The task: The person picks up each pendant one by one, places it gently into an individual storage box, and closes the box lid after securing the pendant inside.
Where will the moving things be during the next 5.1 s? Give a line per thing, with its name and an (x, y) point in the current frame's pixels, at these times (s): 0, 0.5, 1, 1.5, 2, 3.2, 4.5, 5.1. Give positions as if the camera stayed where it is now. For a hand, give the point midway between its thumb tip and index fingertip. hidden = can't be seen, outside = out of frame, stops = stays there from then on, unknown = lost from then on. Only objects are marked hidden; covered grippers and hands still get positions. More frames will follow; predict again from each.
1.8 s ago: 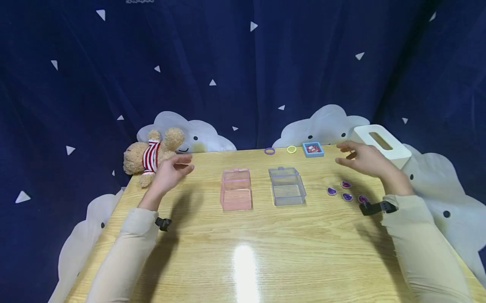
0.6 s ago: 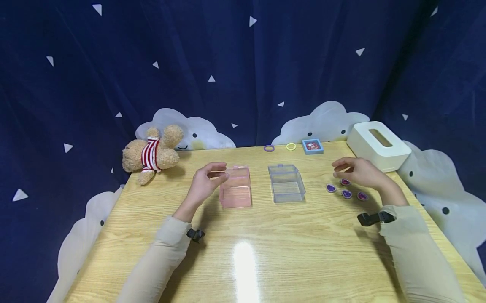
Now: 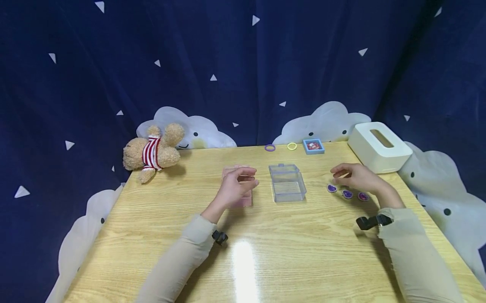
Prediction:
purple heart pendant: (332, 188) (332, 188) (332, 188) (332, 188) (332, 187) (304, 175) (291, 187) (293, 190)
left hand: (259, 177) (273, 182) (280, 183) stops
right hand: (334, 177) (333, 181) (331, 186) (331, 188) (331, 188) (305, 177) (292, 188) (293, 188)

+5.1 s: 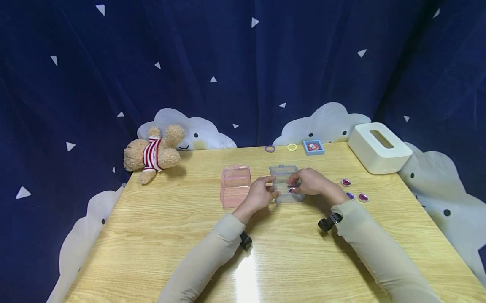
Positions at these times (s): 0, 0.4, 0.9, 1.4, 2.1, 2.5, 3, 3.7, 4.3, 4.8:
purple heart pendant: (350, 195) (350, 195) (350, 195) (350, 195) (350, 195) (350, 195) (349, 196) (344, 191) (326, 181) (303, 177)
right hand: (292, 189) (294, 183) (305, 179) (326, 180) (346, 189) (348, 194) (349, 196) (344, 191) (327, 181) (305, 178)

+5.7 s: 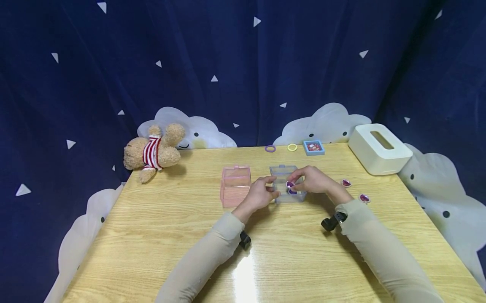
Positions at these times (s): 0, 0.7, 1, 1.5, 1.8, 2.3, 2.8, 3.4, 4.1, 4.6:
left hand: (280, 185) (280, 185) (280, 184) (277, 182) (272, 181) (254, 180) (236, 180) (227, 186) (228, 189) (228, 189)
right hand: (291, 186) (291, 189) (291, 186) (296, 180) (301, 176) (312, 172) (324, 169) (336, 172) (344, 182) (344, 183)

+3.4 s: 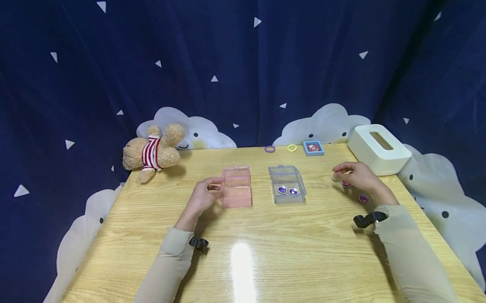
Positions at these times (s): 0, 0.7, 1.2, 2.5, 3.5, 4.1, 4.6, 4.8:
magenta heart pendant: (345, 183) (346, 183) (346, 182) (315, 173) (278, 177) (257, 182) (246, 186) (244, 188)
right hand: (336, 172) (344, 182) (344, 183) (315, 174) (279, 180) (258, 183) (248, 188) (245, 190)

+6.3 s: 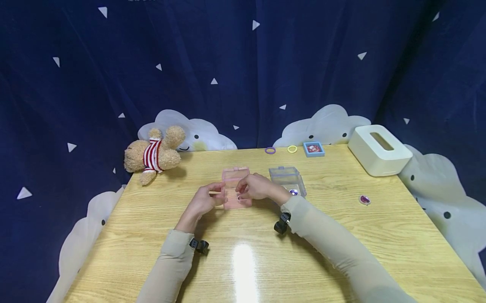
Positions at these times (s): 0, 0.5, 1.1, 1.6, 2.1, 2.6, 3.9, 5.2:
right hand: (241, 196) (246, 190) (264, 181) (285, 176) (312, 175) (329, 178) (361, 195) (363, 200)

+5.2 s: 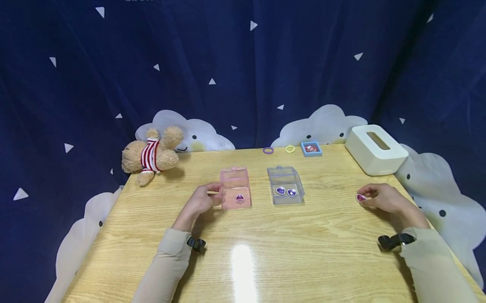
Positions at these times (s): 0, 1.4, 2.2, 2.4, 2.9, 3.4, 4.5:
magenta heart pendant: (361, 198) (332, 182) (298, 177) (291, 175) (269, 177) (253, 180) (238, 192)
right hand: (360, 199) (332, 183) (299, 179) (291, 177) (270, 179) (254, 181) (238, 195)

